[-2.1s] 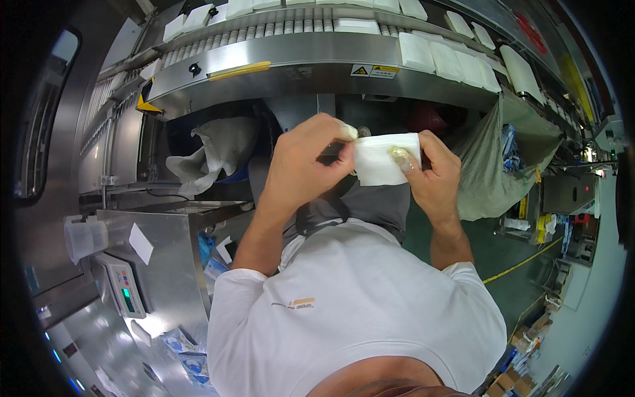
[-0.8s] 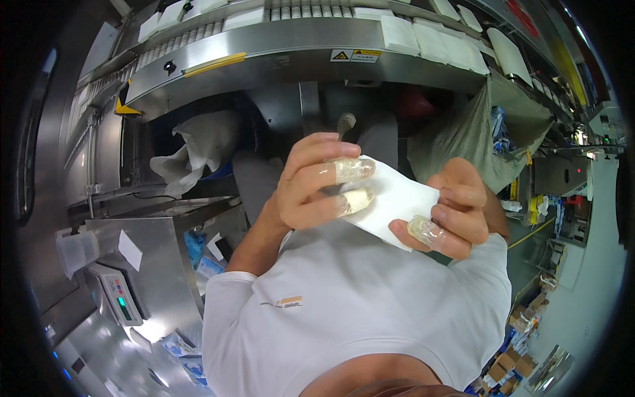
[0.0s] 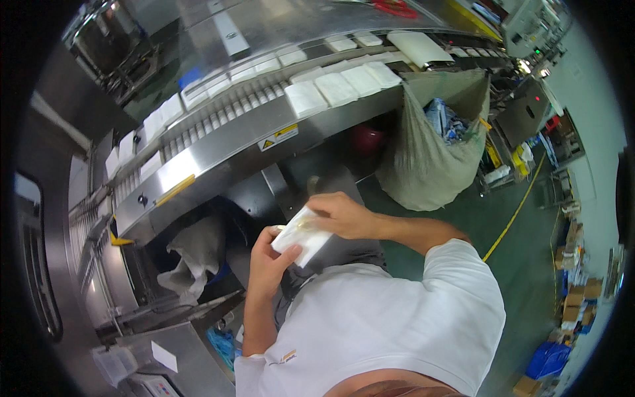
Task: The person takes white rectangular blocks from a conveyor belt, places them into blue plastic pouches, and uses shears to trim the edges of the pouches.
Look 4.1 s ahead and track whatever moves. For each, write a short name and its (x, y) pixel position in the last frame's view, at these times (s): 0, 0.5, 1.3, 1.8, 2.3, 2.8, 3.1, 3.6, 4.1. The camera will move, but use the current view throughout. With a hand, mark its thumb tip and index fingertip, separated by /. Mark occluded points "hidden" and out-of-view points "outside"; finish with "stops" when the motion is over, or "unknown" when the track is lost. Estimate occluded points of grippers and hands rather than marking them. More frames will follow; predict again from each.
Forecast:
white folded wipe block: (302, 236) (242, 268) outside outside (155, 374) (164, 315) (233, 225) (309, 156) hidden
left hand: (301, 248)/(291, 233) (242, 280)/(229, 266) outside outside outside (154, 325)/(126, 308) (230, 229)/(201, 197) (304, 159)/(285, 125) (326, 156)/(306, 136)
right hand: (311, 222)/(309, 217) (256, 252)/(248, 245) (252, 248)/(250, 250) (255, 240)/(255, 243) (256, 255)/(255, 257) (211, 237)/(198, 228) (250, 227)/(238, 216) (322, 159)/(322, 150) (344, 34)/(342, 34)

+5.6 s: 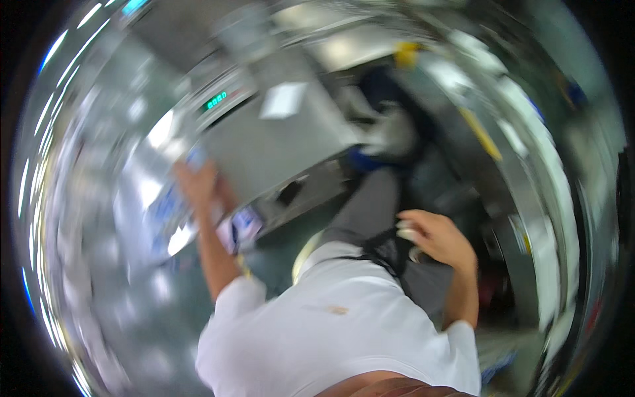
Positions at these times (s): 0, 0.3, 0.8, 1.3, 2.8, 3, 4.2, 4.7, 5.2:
blue dolphin plastic pouch: (196, 161) (313, 171) (433, 255) (448, 233) (433, 254) (431, 257) (439, 264) (446, 270) (481, 240)
red-handled scissors: (595, 313) (595, 313) (595, 313) (595, 313) (595, 313) (595, 313) (595, 313) (593, 311) (573, 352)
left hand: (207, 165)/(181, 164) (307, 198)/(314, 151) (412, 254)/(451, 244) (437, 250)/(440, 246) (419, 283)/(431, 265) (418, 285)/(429, 267) (423, 291)/(437, 274) (428, 295)/(440, 279) (469, 271)/(476, 250)
right hand: (411, 235)/(406, 217) (408, 227)/(403, 217) (450, 265)/(446, 266) (452, 264)/(455, 267) outside outside unknown

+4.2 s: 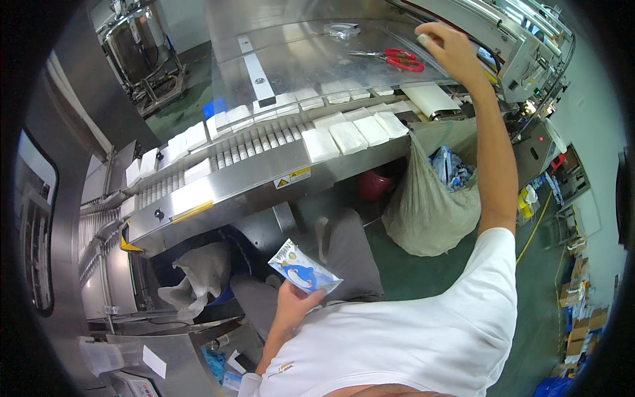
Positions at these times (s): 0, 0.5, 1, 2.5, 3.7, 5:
blue dolphin plastic pouch: (304, 271) (309, 265) (277, 236) (272, 238) (293, 256) (294, 293)
red-handled scissors: (399, 60) (396, 61) (424, 96) (362, 260) (332, 50) (315, 60)
left hand: (323, 292)/(312, 275) (328, 289)/(318, 271) (302, 253)/(288, 239) (298, 255)/(283, 240) (310, 277)/(299, 260) (284, 272)/(285, 273)
right hand: (425, 41)/(422, 30) (402, 63)/(400, 58) (419, 111)/(418, 91) (360, 273)/(363, 260) (327, 56)/(344, 49) (297, 281)/(300, 271)

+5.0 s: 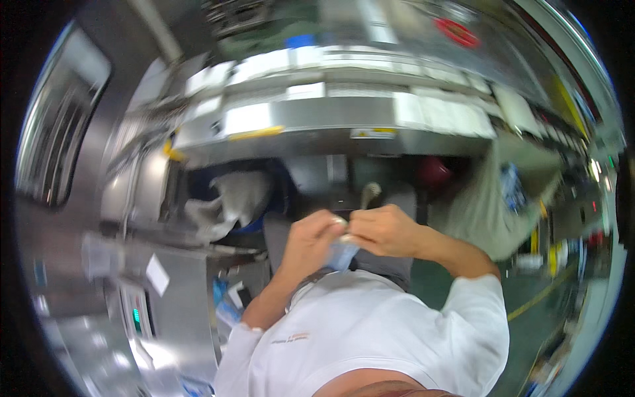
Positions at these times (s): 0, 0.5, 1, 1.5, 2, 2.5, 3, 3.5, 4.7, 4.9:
blue dolphin plastic pouch: (342, 253) (337, 195) (369, 200) (362, 192) (310, 256) (339, 262) (352, 255) (321, 257) (322, 112) (336, 93)
white folded wipe block: hidden hidden (392, 198) (403, 160) (379, 195) (394, 215) (389, 212) (387, 224) (386, 115) (387, 110)
left hand: (341, 227)/(340, 229) (314, 148)/(322, 157) (375, 175)/(369, 173) (325, 159)/(331, 162) (365, 198)/(375, 192) (386, 226)/(386, 210) (381, 221)/(377, 202) (373, 242)/(374, 224) (366, 111)/(367, 98) (370, 104)/(375, 92)
right hand: (351, 242)/(359, 233) (381, 250)/(391, 248) (389, 205)/(391, 184) (431, 170)/(426, 159) (400, 219)/(399, 212) (402, 201)/(395, 182) (399, 229)/(401, 198) (396, 222)/(390, 205) (382, 140)/(376, 132) (382, 139)/(375, 136)

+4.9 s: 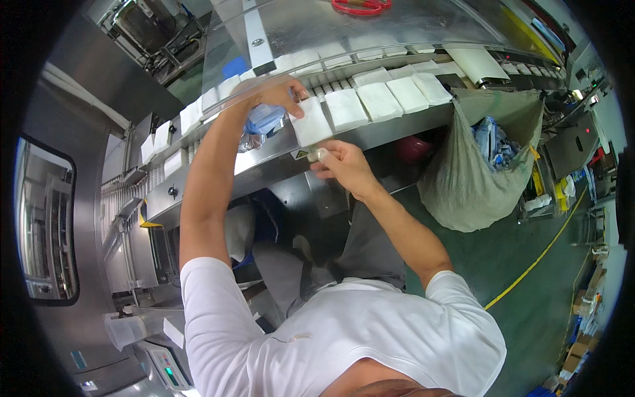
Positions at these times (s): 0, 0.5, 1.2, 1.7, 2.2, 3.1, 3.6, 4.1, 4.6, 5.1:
blue dolphin plastic pouch: (262, 121) (262, 219) hidden hidden hidden hidden hidden hidden hidden hidden
red-handled scissors: (358, 5) (358, 5) (358, 5) (358, 5) (358, 5) (358, 5) outside (425, 178) (364, 244) (451, 55)
blue dolphin plastic pouch: outside outside outside outside (255, 292) (271, 243) (270, 246) (245, 223) (241, 220) (262, 235)
left hand: (298, 118)/(301, 101) (279, 166)/(266, 151) (238, 292)/(228, 294) outside (274, 300)/(242, 279) (291, 258)/(280, 243) (293, 260)/(279, 244) (274, 234)/(261, 221) (278, 231)/(255, 215) (287, 248)/(277, 235)
right hand: (319, 152)/(314, 149) (319, 231)/(313, 201) (454, 112)/(456, 110) (367, 148)/(368, 135) (272, 279)/(267, 275) (326, 257)/(315, 250) outside (417, 199)/(418, 173) (354, 259)/(359, 247) (446, 56)/(457, 34)

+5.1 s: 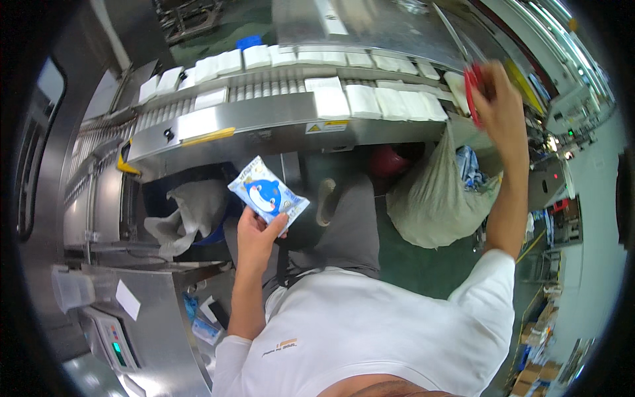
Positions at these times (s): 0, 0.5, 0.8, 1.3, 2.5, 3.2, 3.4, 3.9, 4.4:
red-handled scissors: (472, 84) (420, 31) stops
blue dolphin plastic pouch: (268, 195) (298, 203) (315, 197) (347, 222) (297, 194) (297, 202) (303, 200) (315, 200) (306, 217)
white folded wipe block: hidden hidden hidden hidden (314, 189) (311, 199) (312, 200) (327, 182) (375, 154)
left hand: (286, 215)/(275, 202) (297, 231)/(293, 217) (303, 228)/(306, 219) (310, 213)/(305, 212) (290, 173)/(292, 174) (289, 181)/(290, 181) (287, 181)/(288, 181) (276, 176)/(283, 176) (289, 182)/(293, 181)
right hand: (468, 84)/(479, 72) (397, 47)/(402, 30) (338, 218)/(323, 210) (335, 214)/(331, 208) (321, 198)/(316, 179) (319, 207)/(312, 189) (317, 204)/(316, 193) (347, 188)/(348, 177) (397, 154)/(376, 147)

